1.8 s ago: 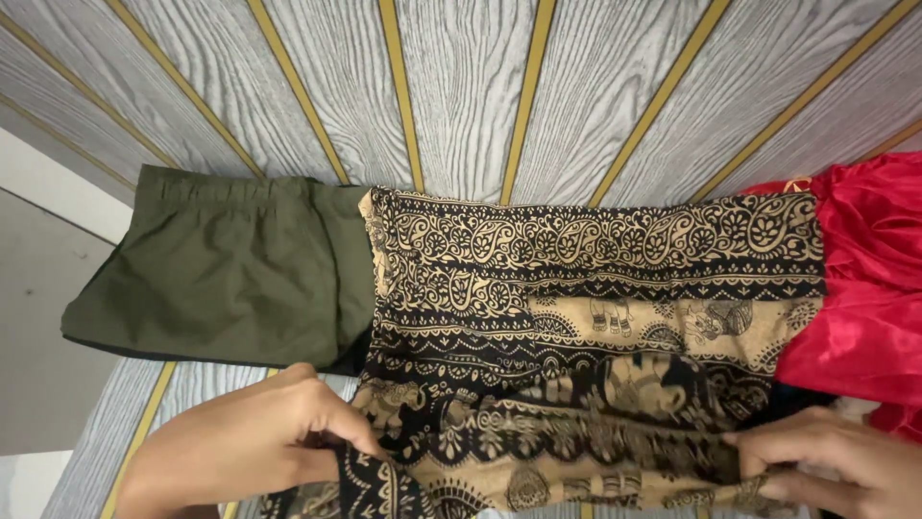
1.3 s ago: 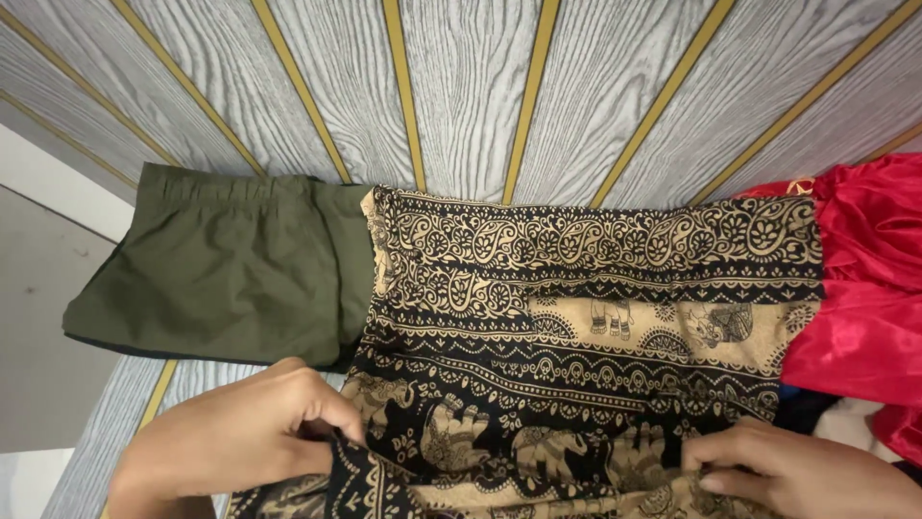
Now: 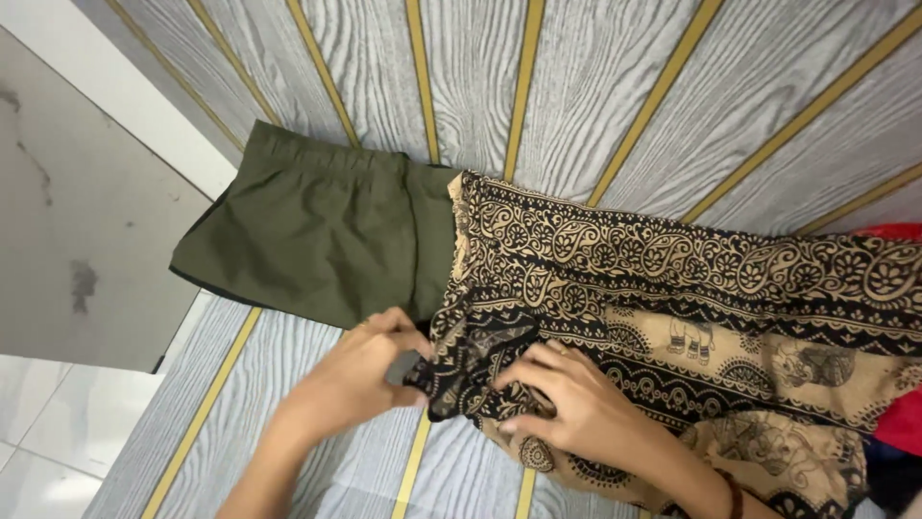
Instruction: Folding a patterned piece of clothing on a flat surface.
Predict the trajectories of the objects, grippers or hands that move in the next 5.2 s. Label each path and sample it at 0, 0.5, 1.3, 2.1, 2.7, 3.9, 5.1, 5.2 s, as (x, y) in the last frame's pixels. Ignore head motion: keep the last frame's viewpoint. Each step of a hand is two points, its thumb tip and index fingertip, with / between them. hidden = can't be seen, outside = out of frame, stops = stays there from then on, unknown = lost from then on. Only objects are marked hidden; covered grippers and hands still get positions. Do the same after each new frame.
black and tan elephant-print pants: (655, 346) (664, 348) (671, 347) (681, 368) (674, 350) stops
left hand: (419, 405)/(428, 354) (444, 325)/(434, 307) (416, 370)/(443, 348) (404, 373)/(448, 311) (415, 367)/(434, 304) (396, 364)/(421, 332) (515, 299)/(531, 299) (505, 297)/(518, 297)
right hand: (503, 438)/(492, 380) (569, 342)/(569, 320) (572, 364)/(577, 349) (601, 338)/(613, 309) (560, 331)/(566, 293) (610, 406)/(544, 305) (564, 343)/(573, 312) (562, 362)/(573, 328)

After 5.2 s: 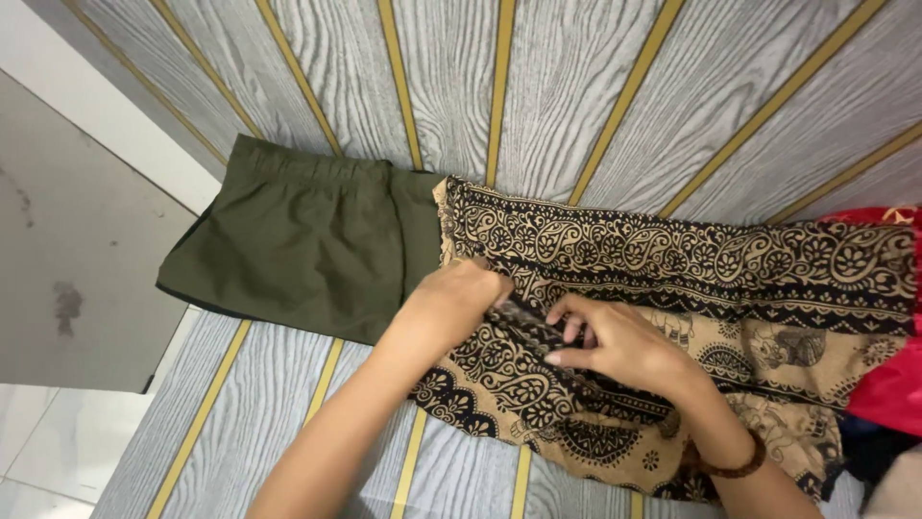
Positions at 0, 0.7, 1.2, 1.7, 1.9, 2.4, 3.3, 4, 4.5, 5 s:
black and tan elephant-print pants: (648, 339) (640, 329) (653, 333) (647, 333) (650, 333) (635, 320) (641, 311) stops
left hand: (487, 297)/(499, 297) (461, 322)/(451, 276) (498, 235)/(516, 213) (414, 253)/(441, 241) (412, 247)/(443, 231) (425, 187)/(456, 161) (398, 332)/(393, 319) (415, 368)/(397, 295) (350, 327)/(355, 310) (383, 343)/(371, 303)
right hand: (546, 358)/(556, 324) (589, 354)/(614, 349) (570, 333)/(576, 275) (672, 465)/(678, 429) (719, 479)/(722, 448) (774, 366)/(773, 361) (599, 367)/(595, 336) (588, 380)/(578, 320) stops

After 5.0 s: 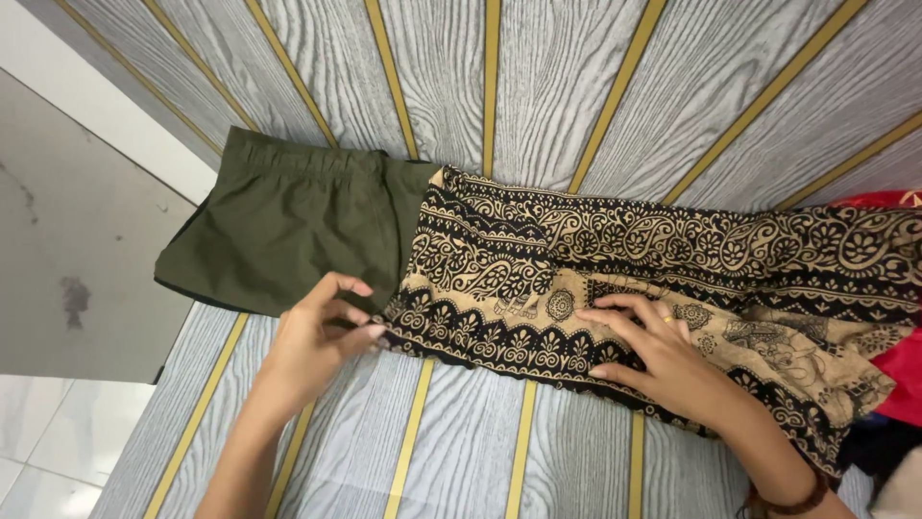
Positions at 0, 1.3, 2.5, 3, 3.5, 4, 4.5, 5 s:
black and tan elephant-print pants: (641, 303) (645, 323) (656, 320) stops
left hand: (380, 338)/(367, 298) (686, 323)/(695, 313) outside (861, 347)/(836, 356) (844, 334)/(862, 328) outside outside outside
right hand: (589, 375)/(576, 313) (857, 401)/(869, 373) (860, 429)/(882, 346) (914, 449)/(900, 437) (869, 488)/(883, 456) (920, 514)/(903, 482) outside outside

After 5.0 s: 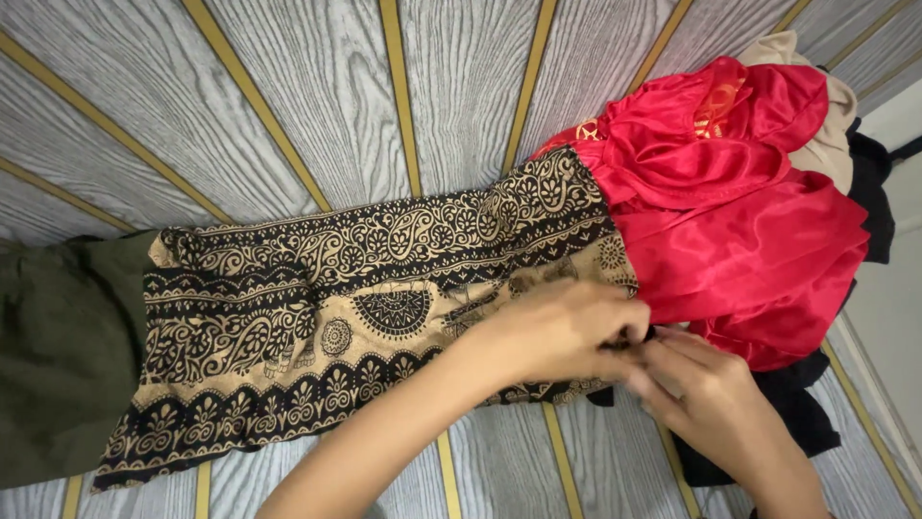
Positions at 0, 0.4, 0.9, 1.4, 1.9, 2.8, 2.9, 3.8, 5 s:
left hand: (641, 372)/(632, 328) (592, 384)/(597, 363) (588, 418)/(603, 407) (552, 357)/(566, 309) (631, 382)/(629, 374) (538, 175)/(564, 150) (541, 167)/(570, 146) (540, 321)/(528, 283) (568, 252)/(614, 219)
right hand: (627, 373)/(626, 345) (625, 378)/(624, 346) (627, 341)/(622, 323) (609, 348)/(619, 338) (660, 340)/(656, 327) (628, 354)/(622, 316) (638, 345)/(635, 316) (590, 367)/(609, 352) (621, 379)/(616, 355)

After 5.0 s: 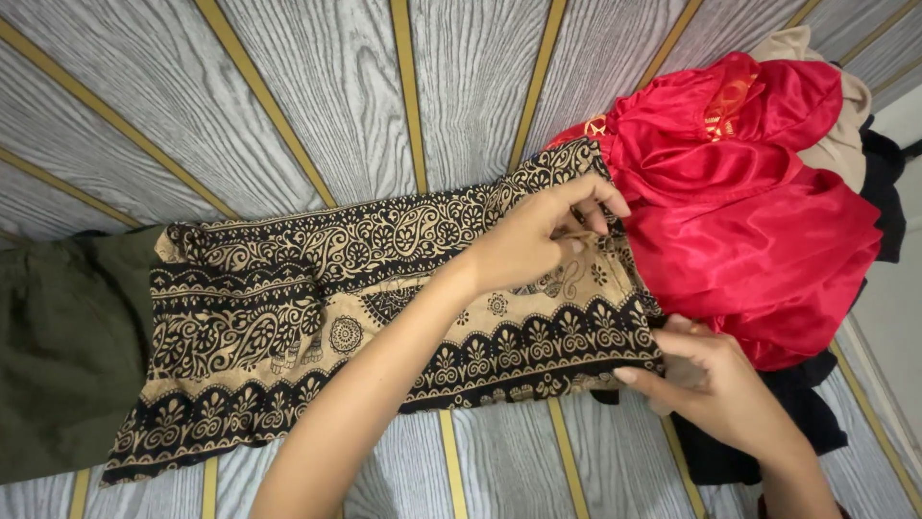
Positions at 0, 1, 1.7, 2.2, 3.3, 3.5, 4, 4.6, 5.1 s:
black and tan elephant-print pants: (392, 314) (391, 313) (395, 308) (397, 318) (386, 325) (396, 323) (394, 320) (380, 329) (376, 326)
left hand: (575, 250)/(622, 218) (586, 240)/(580, 230) (565, 254)/(599, 226) (439, 273)/(447, 252) (177, 321)/(139, 279) (171, 327)/(132, 274) (124, 295)/(99, 292) (110, 281)/(102, 268) (121, 466)/(101, 408)
right hand: (626, 379)/(621, 355) (635, 379)/(647, 327) (654, 385)/(611, 301) (604, 345)/(601, 284) (356, 305)/(347, 265) (277, 292)/(280, 255) (277, 291)/(299, 283) (270, 263)/(280, 244) (284, 345)/(308, 330)

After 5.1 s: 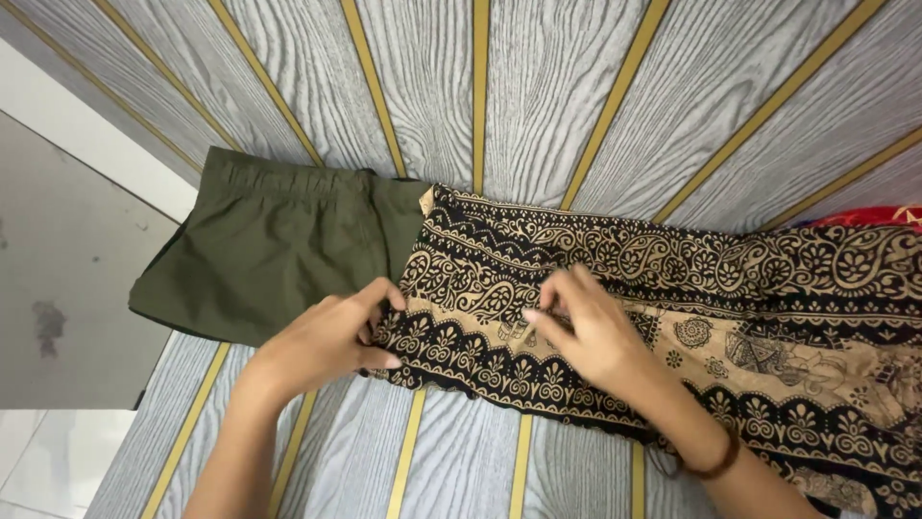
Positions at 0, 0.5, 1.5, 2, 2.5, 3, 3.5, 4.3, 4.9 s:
black and tan elephant-print pants: (641, 332) (640, 330) (636, 329) (621, 322) (614, 320) (589, 316) (537, 308) (605, 341) (608, 339)
left hand: (402, 361)/(395, 309) (337, 374)/(360, 334) (393, 344)/(366, 300) (361, 375)/(352, 344) (358, 378)/(349, 325) (322, 404)/(367, 355) (264, 410)/(308, 329) (604, 465)/(617, 460) (581, 426)/(592, 412)
right hand: (531, 314)/(552, 309) (525, 368)/(537, 310) (498, 271)/(500, 243) (409, 194)/(407, 182) (419, 209)/(423, 184) (376, 222)/(375, 191) (346, 188)/(360, 172) (634, 253)/(633, 246) (651, 256)/(634, 237)

